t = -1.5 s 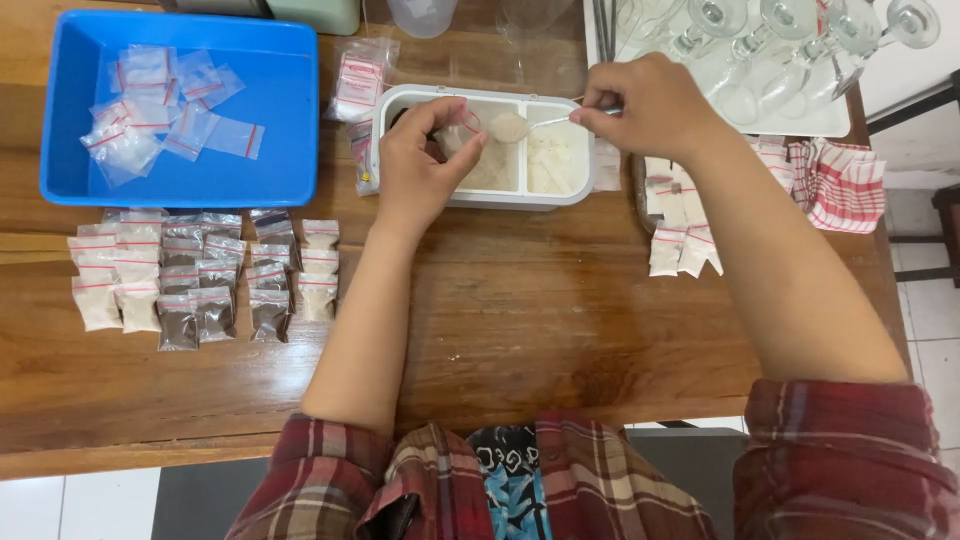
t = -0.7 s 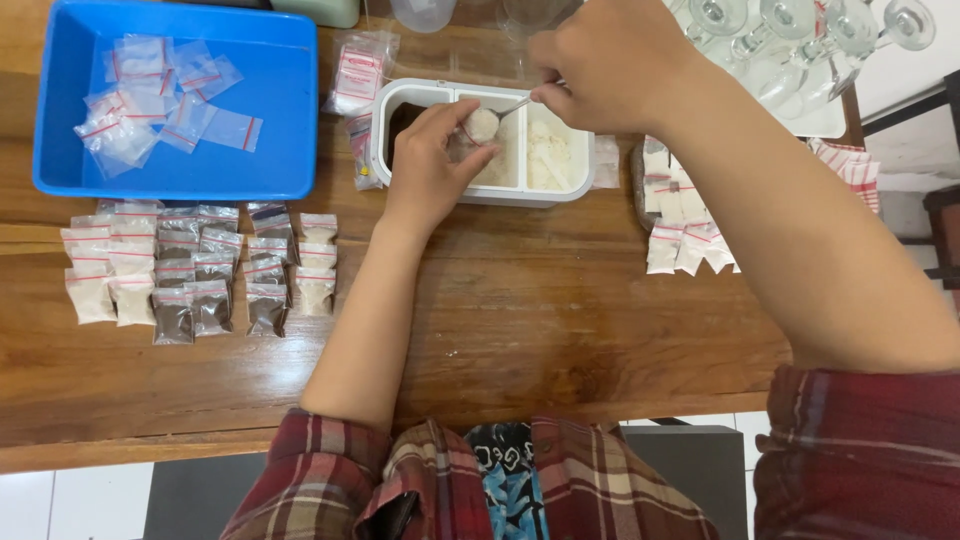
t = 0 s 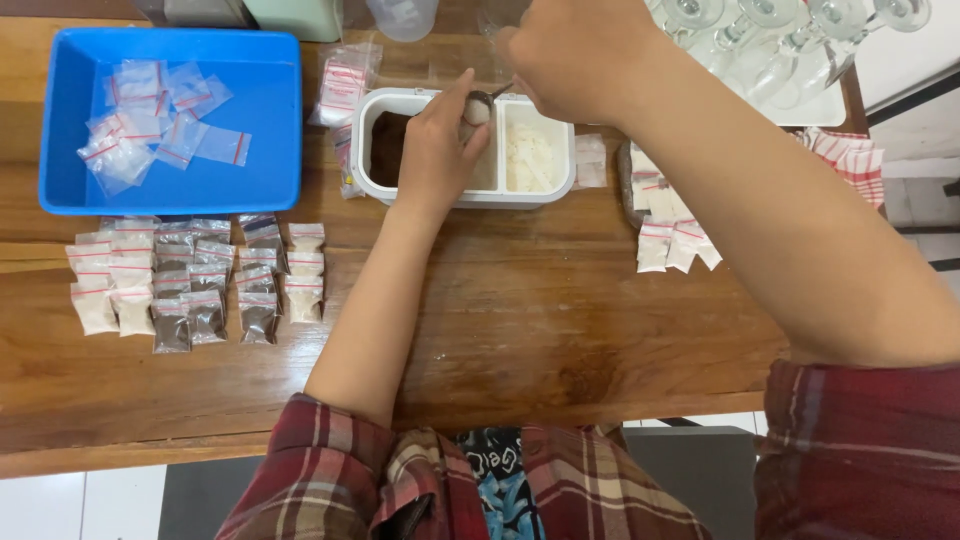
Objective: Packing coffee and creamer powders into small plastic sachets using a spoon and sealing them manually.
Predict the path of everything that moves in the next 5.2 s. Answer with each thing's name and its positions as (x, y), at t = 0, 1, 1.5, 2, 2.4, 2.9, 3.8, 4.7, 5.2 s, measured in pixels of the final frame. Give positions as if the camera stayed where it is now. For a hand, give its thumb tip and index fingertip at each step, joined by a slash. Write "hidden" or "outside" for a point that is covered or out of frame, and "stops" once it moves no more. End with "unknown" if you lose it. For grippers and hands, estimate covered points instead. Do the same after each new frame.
small metal spoon: (501, 90) (496, 162) (494, 194) (494, 194) (487, 185) (481, 174) (502, 140) (523, 134) (554, 95)
small zip sachet with beige powder: (473, 120) (462, 118) (460, 115) (457, 118) (446, 120) (426, 127) (417, 131) (438, 128) (461, 125)
left hand: (485, 128)/(470, 73) (474, 122)/(461, 73) (455, 135)/(451, 99) (454, 109)/(461, 82) (436, 95)/(452, 86) (443, 121)/(428, 98) (429, 126)/(409, 75) (451, 129)/(433, 67) (462, 134)/(452, 57)
right hand: (534, 70)/(542, 60) (481, 111)/(483, 103) (472, 84)/(488, 88) (463, 105)/(464, 92) (498, 205)/(528, 191) (483, 223)/(500, 189) (528, 128)/(535, 141) (546, 131)/(560, 144) (597, 90)/(607, 101)

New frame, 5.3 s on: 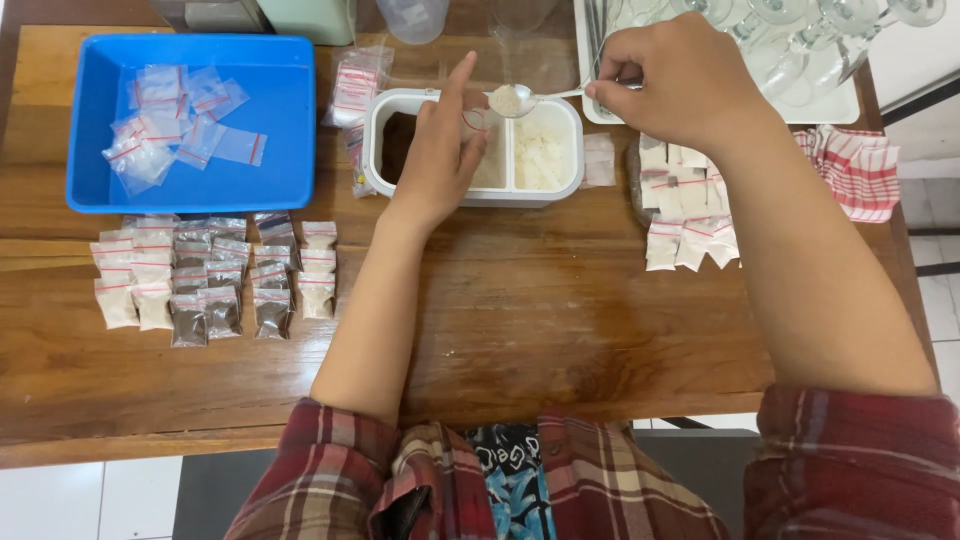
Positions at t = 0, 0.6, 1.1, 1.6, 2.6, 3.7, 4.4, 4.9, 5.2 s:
small metal spoon: (558, 94) (538, 101) (539, 58) (526, 114) (507, 192) stops
small zip sachet with beige powder: (475, 123) (491, 127) (442, 120) (455, 127) (603, 206) (626, 214) (616, 230) (470, 301) (333, 411)
left hand: (480, 136)/(470, 60) (490, 145)/(490, 62) (467, 114)/(432, 51) (481, 112)/(463, 63) (551, 197)/(547, 165) (536, 156)/(540, 153) (541, 171)/(546, 168) (470, 219)/(476, 219) (378, 342)/(374, 327)
right hand: (603, 86)/(612, 94) (575, 81)/(604, 91) (645, 64)/(615, 65) (504, 181)/(518, 175) (560, 142)/(559, 159) (568, 155)/(571, 161) (556, 162)/(558, 178) (486, 202)/(491, 212) (383, 326)/(387, 327)

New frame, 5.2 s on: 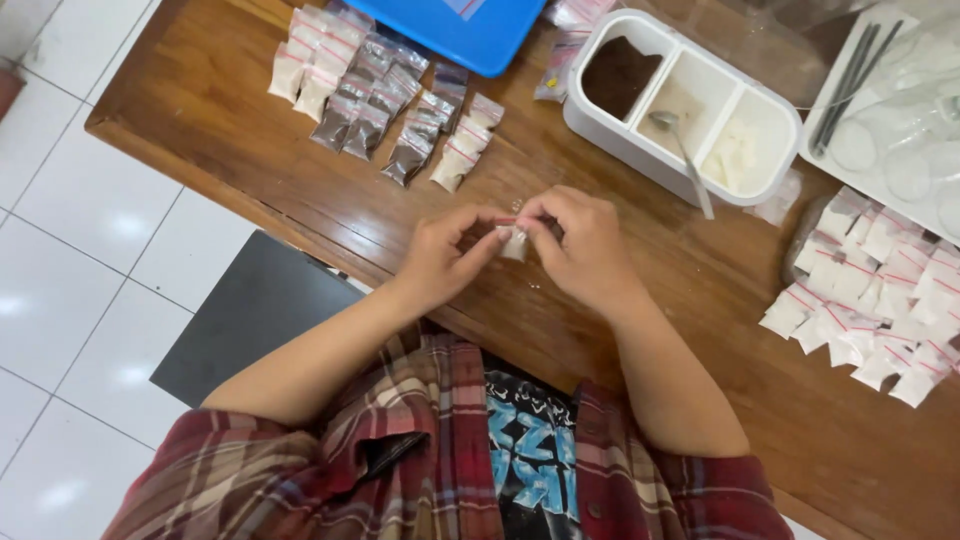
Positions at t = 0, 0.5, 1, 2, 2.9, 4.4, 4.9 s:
small zip sachet with beige powder: (514, 240) (432, 190) (438, 186) (448, 180) stops
small clear zip sachet with red strip: hidden hidden hidden hidden hidden (800, 141) (781, 163)
left hand: (508, 229)/(513, 214) (437, 205)/(420, 172) (438, 204)/(428, 186) (511, 235)/(497, 221) outside (789, 157)/(839, 106) (780, 190)/(837, 142)
right hand: (519, 219)/(523, 221) (447, 183)/(449, 185) (514, 219)/(524, 209) (572, 267)/(586, 282) (587, 257)/(584, 256) (823, 149)/(786, 164) (777, 159)/(762, 195)

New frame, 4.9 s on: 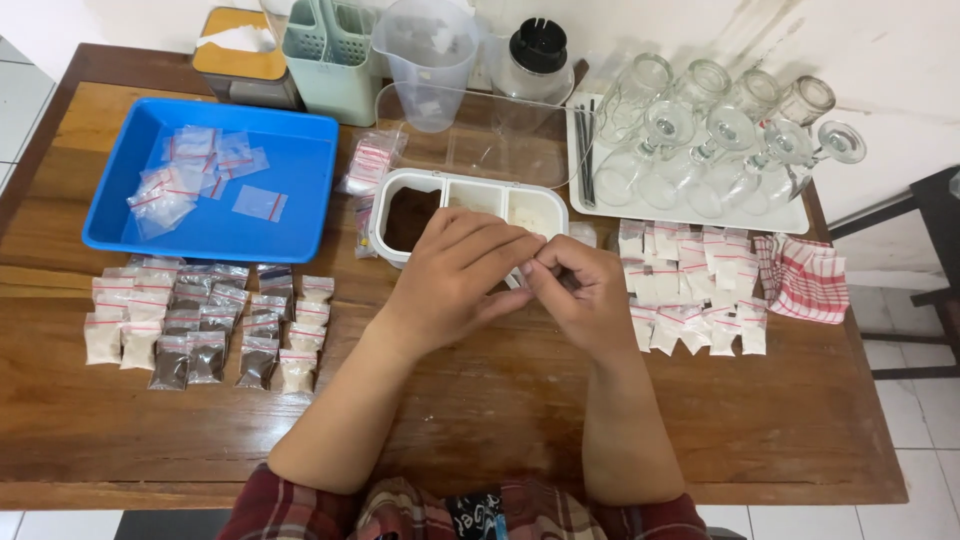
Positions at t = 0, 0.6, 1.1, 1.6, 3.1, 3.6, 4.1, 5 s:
small clear zip sachet with red strip: (528, 264) (521, 266) (516, 260) (523, 257) (523, 266) (520, 267) (533, 260) (498, 225)
left hand: (539, 281)/(544, 245) (527, 264)/(527, 236) (509, 261)/(533, 230) (512, 251)/(530, 227) (527, 270)/(522, 239) (536, 291)/(531, 231) (539, 276)/(532, 261) (475, 235)/(473, 246)
right hand: (527, 259)/(532, 287) (524, 264)/(519, 267) (530, 264)/(532, 268) (536, 243)/(524, 246) (537, 272)/(544, 259) (535, 277)/(568, 309) (525, 271)/(573, 309) (635, 237)/(619, 260)

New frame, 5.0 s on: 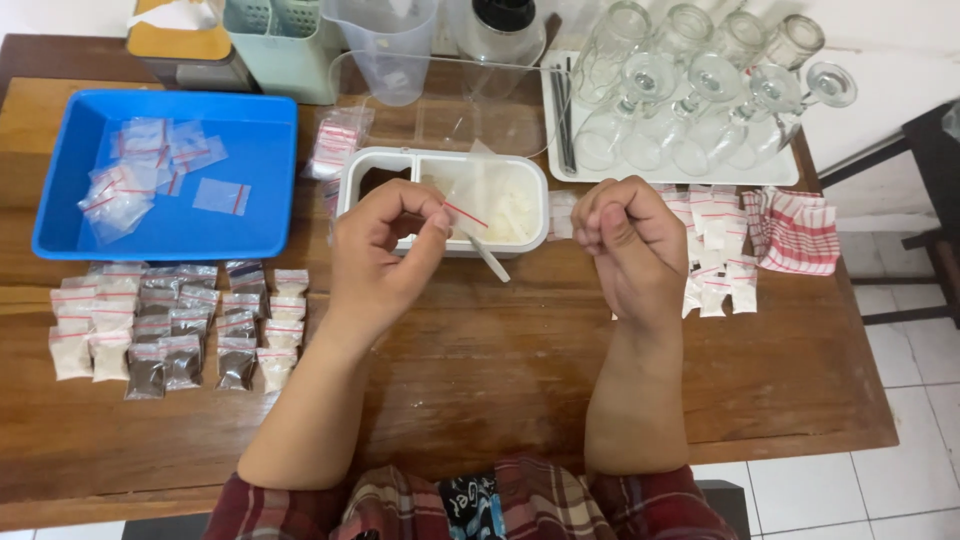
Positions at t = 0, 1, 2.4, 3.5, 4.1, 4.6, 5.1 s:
small clear zip sachet with red strip: (466, 202) (498, 244) (494, 238) (480, 230) stops
left hand: (442, 215)/(442, 227) (495, 287)/(488, 267) (499, 265)/(494, 262) (475, 223)/(472, 234) (508, 234)/(494, 192) (498, 235)/(495, 199) (506, 258)/(492, 192)
right hand: (613, 204)/(598, 230) (507, 271)/(511, 260) (495, 280)/(506, 252) (506, 229)/(487, 237) (503, 230)/(498, 236) (495, 234)/(496, 231) (511, 224)/(510, 228)

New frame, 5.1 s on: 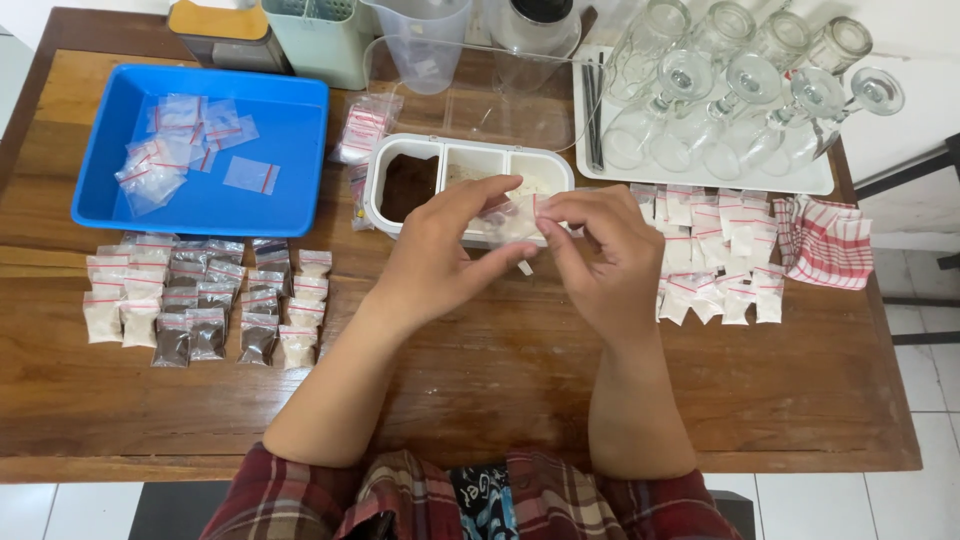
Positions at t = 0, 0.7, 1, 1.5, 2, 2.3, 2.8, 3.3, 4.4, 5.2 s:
small metal spoon: (507, 245) (507, 245) (507, 245) (493, 209) (485, 191) (491, 204) (504, 196) (512, 190) (515, 176) (500, 132)
small clear zip sachet with red strip: (514, 220) (516, 266) (515, 276) (446, 196) (426, 182) (428, 182) (425, 182) (426, 187) (460, 197) (448, 184)
left hand: (532, 250)/(522, 182) (511, 254)/(540, 271) (517, 277)/(530, 283) (464, 207)/(457, 174) (445, 192)/(442, 160) (448, 189)/(442, 160) (445, 188)/(440, 156) (445, 193)/(437, 162) (480, 207)/(470, 178) (462, 187)/(455, 162)
right hand: (539, 215)/(538, 219) (523, 261)/(531, 274) (518, 276)/(525, 286) (516, 260)/(500, 217) (523, 191)/(521, 193) (518, 196)/(521, 202) (537, 197)/(543, 197) (545, 190)/(550, 191) (544, 164)/(564, 166) (570, 101)/(564, 125)

